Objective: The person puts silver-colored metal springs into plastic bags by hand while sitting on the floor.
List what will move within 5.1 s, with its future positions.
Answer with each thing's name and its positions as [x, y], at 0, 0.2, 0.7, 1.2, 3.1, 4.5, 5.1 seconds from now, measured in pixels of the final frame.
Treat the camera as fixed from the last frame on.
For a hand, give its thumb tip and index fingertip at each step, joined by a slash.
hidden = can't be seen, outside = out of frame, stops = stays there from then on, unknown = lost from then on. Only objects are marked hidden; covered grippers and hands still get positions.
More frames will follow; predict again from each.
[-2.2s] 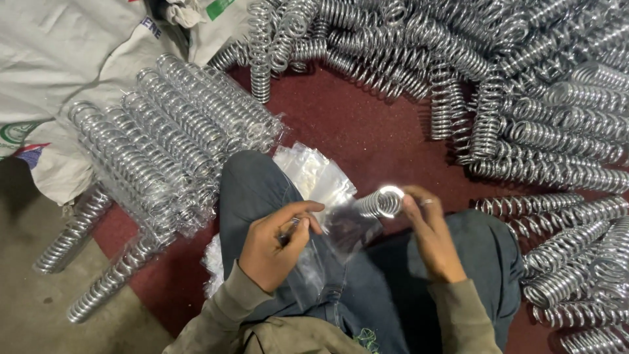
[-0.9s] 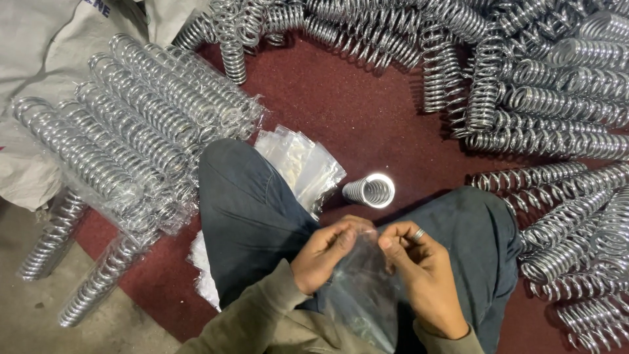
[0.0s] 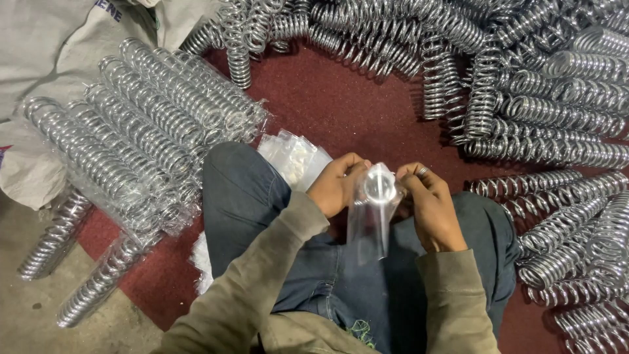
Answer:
silver metal coil spring: [374, 187] [377, 187] [369, 191] [369, 179] [129, 143] [119, 142] [119, 142]
clear plastic bag: [371, 211] [375, 203] [366, 189] [371, 169] [131, 143] [119, 142] [119, 142]
silver metal coil spring: hidden hidden hidden hidden [553, 234] [363, 197] [362, 190]
clear plastic bag: hidden hidden hidden hidden hidden [287, 162] [358, 211]
left hand: [367, 165]/[370, 176] [362, 173]/[364, 181] [343, 185]/[339, 188] [368, 206]/[354, 185] [181, 172]/[162, 151] [266, 153]/[264, 143] [339, 197]/[346, 158]
right hand: [398, 178]/[394, 181] [390, 180]/[385, 183] [365, 195]/[379, 180] [355, 220]/[365, 186] [524, 227]/[558, 216] [360, 191]/[376, 184] [404, 184]/[398, 186]

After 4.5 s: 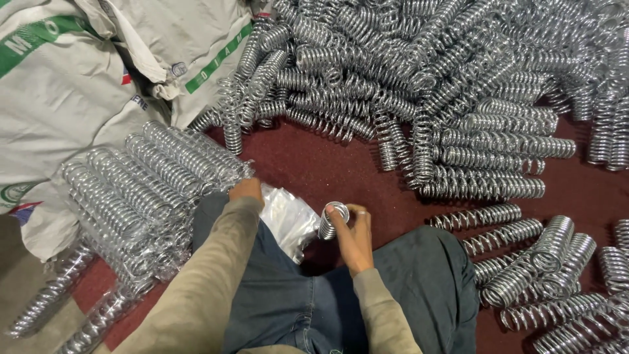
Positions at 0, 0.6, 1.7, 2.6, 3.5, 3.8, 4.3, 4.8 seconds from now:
silver metal coil spring: [332, 219] [331, 213] [331, 213] [336, 227] [326, 234] [343, 246] [298, 217] [157, 171]
clear plastic bag: [275, 208] [314, 207] [343, 225] [341, 222] [327, 237] [344, 249] [299, 220] [156, 172]
left hand: [257, 200]/[256, 193] [301, 198]/[305, 172] [321, 197]/[325, 204] [316, 224]/[312, 229] [334, 253]/[325, 223] [362, 246]/[358, 250] [321, 235]/[317, 214] [191, 205]/[181, 180]
right hand: [326, 209]/[342, 209] [341, 182]/[339, 186] [341, 195]/[339, 205] [345, 228]/[347, 228] [332, 215]/[328, 213] [344, 241]/[360, 238] [342, 248]/[337, 236] [443, 267]/[451, 249]

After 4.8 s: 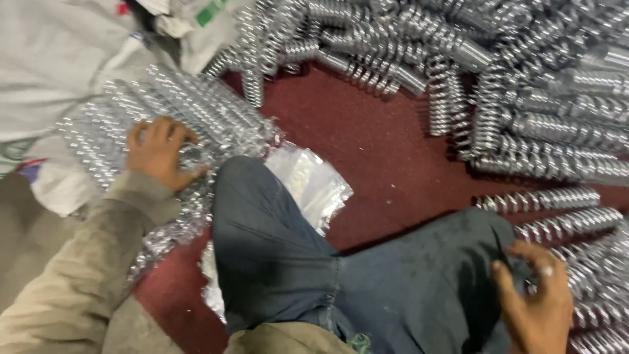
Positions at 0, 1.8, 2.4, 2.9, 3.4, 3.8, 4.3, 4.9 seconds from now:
silver metal coil spring: hidden [394, 196] [400, 206] [400, 206] [400, 206] [400, 206] [400, 206] [385, 211]
clear plastic bag: hidden hidden [368, 262] [358, 326] [361, 327] [366, 275] [417, 225] [381, 214]
right hand: [499, 269]/[512, 250] [429, 205]/[408, 197] [433, 302]/[426, 291] [426, 310]/[409, 296] [418, 272]/[410, 284] [407, 252]/[406, 254] [425, 185]/[418, 190] [390, 205]/[395, 199]

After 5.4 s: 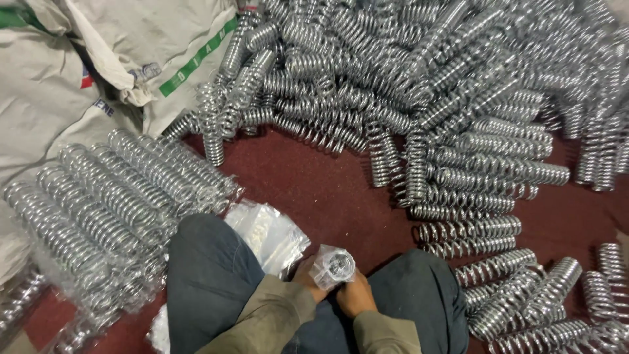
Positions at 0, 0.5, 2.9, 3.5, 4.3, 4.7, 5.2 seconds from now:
silver metal coil spring: [336, 268] [323, 267] hidden hidden hidden hidden hidden
silver metal coil spring: hidden hidden [472, 267] [323, 265] stops
clear plastic bag: hidden hidden [266, 227] [272, 219] [297, 339] [287, 338] [340, 292]
clear plastic bag: hidden hidden hidden hidden hidden [203, 342] [255, 258]
left hand: [339, 275]/[336, 255] [323, 295]/[309, 254] [256, 228]/[243, 206] [270, 204]/[258, 209] [327, 301]/[327, 297] [307, 276]/[313, 295] [323, 242]/[325, 247]
right hand: [335, 284]/[342, 262] [339, 257]/[334, 249] [434, 266]/[443, 258] [302, 269]/[326, 236] [337, 289]/[337, 289] [337, 299]/[333, 308] [344, 247]/[339, 251]

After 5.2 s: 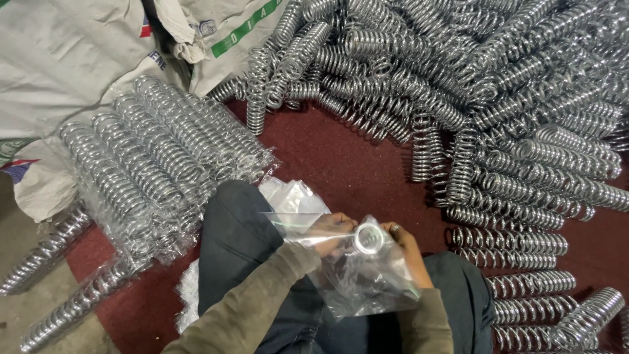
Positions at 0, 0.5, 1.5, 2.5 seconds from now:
silver metal coil spring: [364, 240] [361, 239] [331, 283] [45, 159]
clear plastic bag: [366, 275] [357, 233] [348, 272] [69, 155]
clear plastic bag: [300, 228] [318, 188] stops
left hand: [354, 224]/[354, 229] [327, 231]/[335, 239] [367, 286]/[373, 252] [121, 166]/[19, 139]
right hand: [378, 232]/[371, 235] [362, 247]/[365, 241] [355, 275]/[351, 270] [324, 296]/[338, 249]

